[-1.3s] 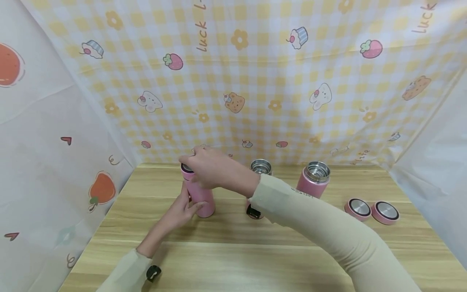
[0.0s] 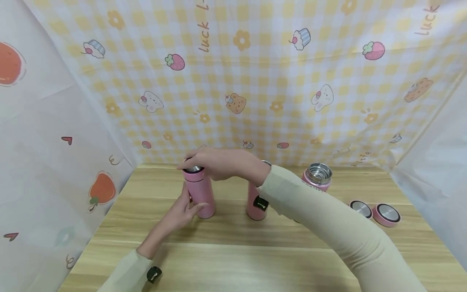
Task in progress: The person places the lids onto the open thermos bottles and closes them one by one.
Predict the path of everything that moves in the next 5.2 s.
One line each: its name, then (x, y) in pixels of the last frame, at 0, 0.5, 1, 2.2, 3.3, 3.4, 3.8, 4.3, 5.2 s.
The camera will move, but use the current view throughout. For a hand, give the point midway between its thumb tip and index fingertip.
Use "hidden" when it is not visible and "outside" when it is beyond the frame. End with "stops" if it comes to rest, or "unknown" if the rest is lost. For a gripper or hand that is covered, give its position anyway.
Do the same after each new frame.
left hand: (197, 187) (198, 188) (199, 189) (182, 210) (227, 214) (232, 210) (241, 198) (251, 189) (262, 189)
right hand: (190, 169) (187, 173) (187, 174) (216, 163) (291, 153) (300, 153) (325, 157) (344, 170) (351, 206)

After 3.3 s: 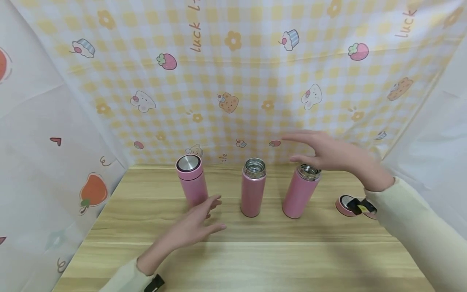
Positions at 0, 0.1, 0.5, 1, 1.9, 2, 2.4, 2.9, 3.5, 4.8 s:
pink thermos lid with steel top: (346, 205) (346, 205) (346, 205) (346, 205) (346, 205) (346, 205) (347, 204) (345, 204) (347, 202) (337, 214)
left hand: (221, 211) (225, 208) (235, 196) (244, 187) (255, 186) stops
right hand: (283, 150) (291, 151) (314, 154) (333, 166) (340, 201) (341, 203) (341, 207) (340, 208) (341, 206) (331, 218)

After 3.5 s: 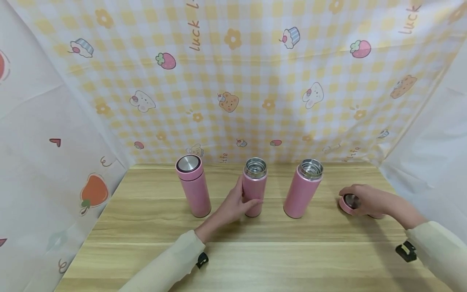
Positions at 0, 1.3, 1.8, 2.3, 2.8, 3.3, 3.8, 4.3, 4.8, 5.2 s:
pink thermos lid with steel top: (349, 203) (339, 215) (332, 221) (320, 230) (307, 225) (298, 213) (291, 196) (284, 182) (278, 169) (271, 161)
right hand: (343, 205) (333, 218) (324, 225) (312, 233) (302, 230) (291, 218) (282, 204) (275, 184) (268, 171) (261, 166)

